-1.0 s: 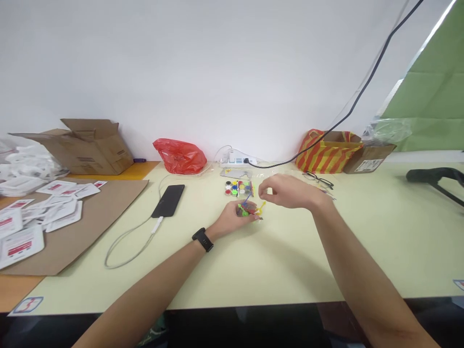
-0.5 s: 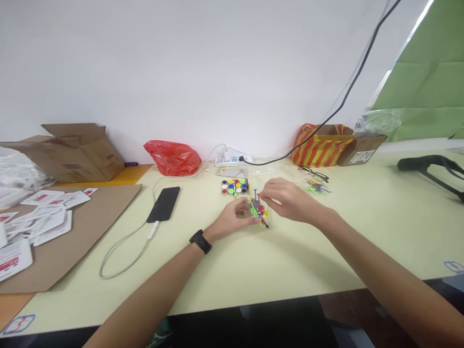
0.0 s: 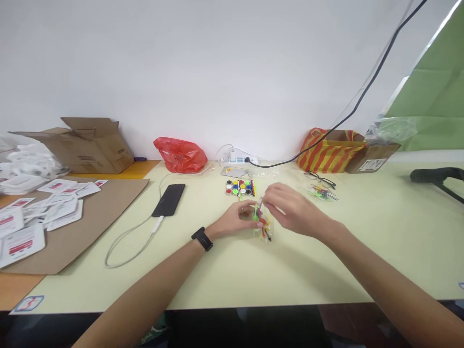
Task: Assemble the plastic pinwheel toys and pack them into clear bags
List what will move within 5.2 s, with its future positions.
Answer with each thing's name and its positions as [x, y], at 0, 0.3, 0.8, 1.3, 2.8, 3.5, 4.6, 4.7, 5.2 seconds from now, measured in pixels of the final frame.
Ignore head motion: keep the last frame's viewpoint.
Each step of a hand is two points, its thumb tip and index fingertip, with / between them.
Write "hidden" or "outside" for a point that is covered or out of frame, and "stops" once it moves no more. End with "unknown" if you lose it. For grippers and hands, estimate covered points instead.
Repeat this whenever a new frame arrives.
clear bag of colorful toys: [261, 222] [260, 217] [257, 233] [263, 228] [265, 233] [264, 231] [265, 235] [266, 234] [265, 230]
left hand: [264, 227]/[264, 212] [263, 219]/[260, 205] [266, 223]/[264, 210] [257, 206]/[255, 204] [258, 215]/[256, 207] [252, 206]/[255, 204] [262, 212]/[260, 210] [262, 211]/[259, 209] [256, 207]/[258, 204]
right hand: [272, 203]/[267, 209] [275, 196]/[279, 180] [271, 210]/[266, 200] [271, 210]/[276, 213] [270, 208]/[270, 209] [279, 205]/[275, 206] [272, 209]/[273, 212] [273, 208]/[273, 210] [275, 207]/[271, 203]

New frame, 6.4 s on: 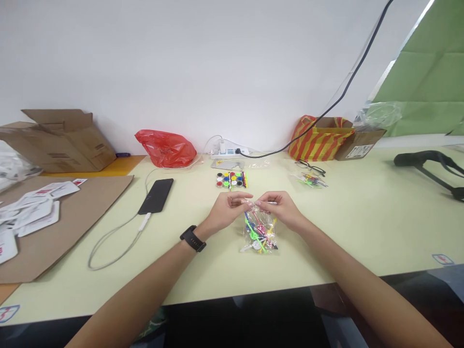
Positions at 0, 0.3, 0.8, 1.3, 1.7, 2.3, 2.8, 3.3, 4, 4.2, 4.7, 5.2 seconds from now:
clear bag of colorful toys: [259, 230] [254, 222] [253, 217] [252, 218] [259, 230] [253, 217] [254, 216] [254, 218] [254, 221] [255, 217] [314, 168] [322, 180]
left hand: [255, 205]/[254, 199] [249, 201]/[247, 200] [241, 197]/[242, 193] [244, 198]/[244, 192] [253, 206]/[252, 204] [244, 198]/[242, 199] [243, 198]/[243, 191] [246, 201]/[243, 200] [248, 202]/[243, 206] [245, 198]/[240, 203] [240, 196]/[238, 207] [240, 199]/[237, 211]
right hand: [256, 204]/[257, 208] [261, 199]/[261, 202] [268, 198]/[263, 194] [265, 196]/[261, 190] [254, 209]/[254, 211] [263, 197]/[258, 197] [264, 196]/[258, 194] [263, 197]/[260, 200] [258, 201]/[258, 209] [262, 197]/[261, 203] [333, 167]/[330, 161] unknown

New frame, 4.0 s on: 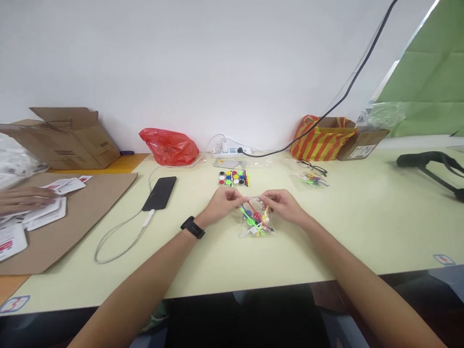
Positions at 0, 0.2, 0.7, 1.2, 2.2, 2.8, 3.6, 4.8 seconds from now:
clear bag of colorful toys: [256, 218] [257, 214] [316, 167] [323, 177] [336, 200] stops
left hand: [250, 200]/[245, 204] [247, 196]/[242, 201] [242, 194]/[240, 205] [242, 197]/[239, 208] [238, 194]/[234, 174] [224, 181]/[221, 169] [230, 179]/[231, 171] [268, 252]/[279, 231]
right hand: [260, 199]/[260, 207] [264, 195]/[262, 201] [335, 166]/[332, 161] unknown

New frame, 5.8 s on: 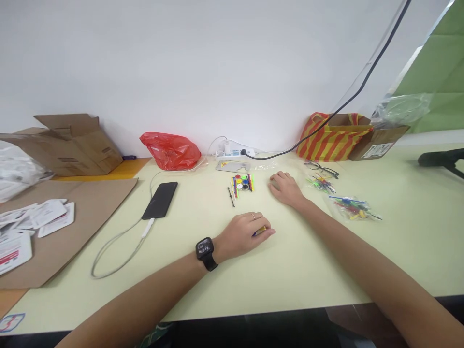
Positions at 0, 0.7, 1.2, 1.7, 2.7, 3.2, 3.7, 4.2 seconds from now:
black plastic disc: hidden [252, 223] [264, 225] [270, 235] [270, 235] [270, 235] [268, 240] [264, 241]
blue plastic disc: [255, 234] [254, 233] [254, 232] [256, 242] [245, 248] stops
black plastic stick: [231, 197] [231, 197] [231, 197] [231, 197] [229, 191] [219, 195] [216, 195] [220, 192]
left hand: [271, 231]/[268, 233] [264, 226]/[266, 224] [270, 232]/[273, 224] [275, 251]/[280, 228] [228, 199]/[234, 194] [221, 195]/[226, 195] [221, 195]/[218, 194] [216, 195]/[218, 197]
right hand: [271, 186]/[271, 182] [271, 186]/[270, 182] [271, 185]/[270, 182] [271, 185]/[270, 182] [271, 187]/[271, 183] [271, 187]/[271, 184] [272, 248]/[274, 241] [266, 245]/[270, 238]

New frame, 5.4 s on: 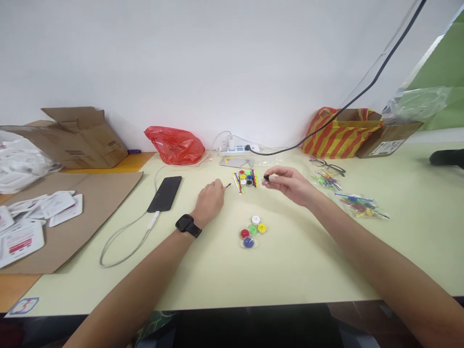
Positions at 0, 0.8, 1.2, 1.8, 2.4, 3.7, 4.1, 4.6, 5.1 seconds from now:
black plastic disc: [267, 178] [259, 206] [259, 205] [257, 205] [257, 204] [257, 204] [257, 204] [257, 202] [269, 198]
black plastic stick: [228, 186] [227, 187] [236, 180] [255, 200] [257, 200] [257, 202] [257, 202] [253, 208] [282, 195]
left hand: [223, 189]/[223, 191] [223, 189]/[224, 191] [232, 187]/[235, 182] [253, 202]/[258, 202] [253, 202]/[256, 203] [236, 188]/[242, 180] [238, 191]/[241, 186] [241, 200]/[242, 185] [233, 196]/[237, 195]
right hand: [271, 181]/[267, 178] [261, 210]/[262, 207] [260, 212]/[256, 206] [256, 209]/[255, 203] [261, 196]/[268, 203] [269, 183]/[268, 193] [271, 182]/[271, 195] [261, 206]/[252, 199] [288, 196]/[283, 199]

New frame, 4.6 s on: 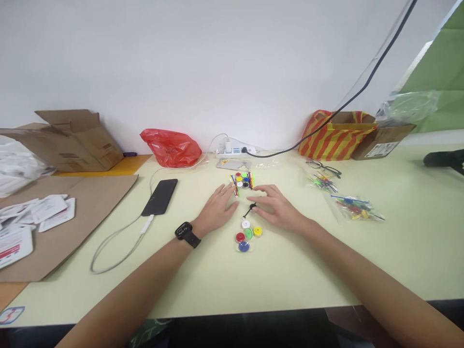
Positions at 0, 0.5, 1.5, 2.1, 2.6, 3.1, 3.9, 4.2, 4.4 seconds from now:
black plastic disc: [253, 205] [265, 201] [289, 192] stops
white plastic disc: [246, 224] [246, 224] [250, 209] [250, 209] [252, 210] stops
black plastic stick: [249, 211] [279, 198] [291, 189] stops
white plastic stick: hidden [232, 195] [245, 194] [250, 204] [249, 208] [247, 208] [249, 210] [249, 210] [254, 208]
left hand: [238, 203]/[239, 188] [229, 199]/[233, 198] [239, 197]/[246, 195] [247, 208]/[254, 208] [250, 212]/[257, 212] [250, 211]/[255, 210] [247, 215]/[254, 213] stops
right hand: [257, 209]/[248, 202] [285, 199]/[280, 201] [254, 204]/[257, 200] [255, 202]/[259, 202] [262, 203]/[259, 205] [259, 203]/[257, 204] [262, 204]/[259, 207] stops

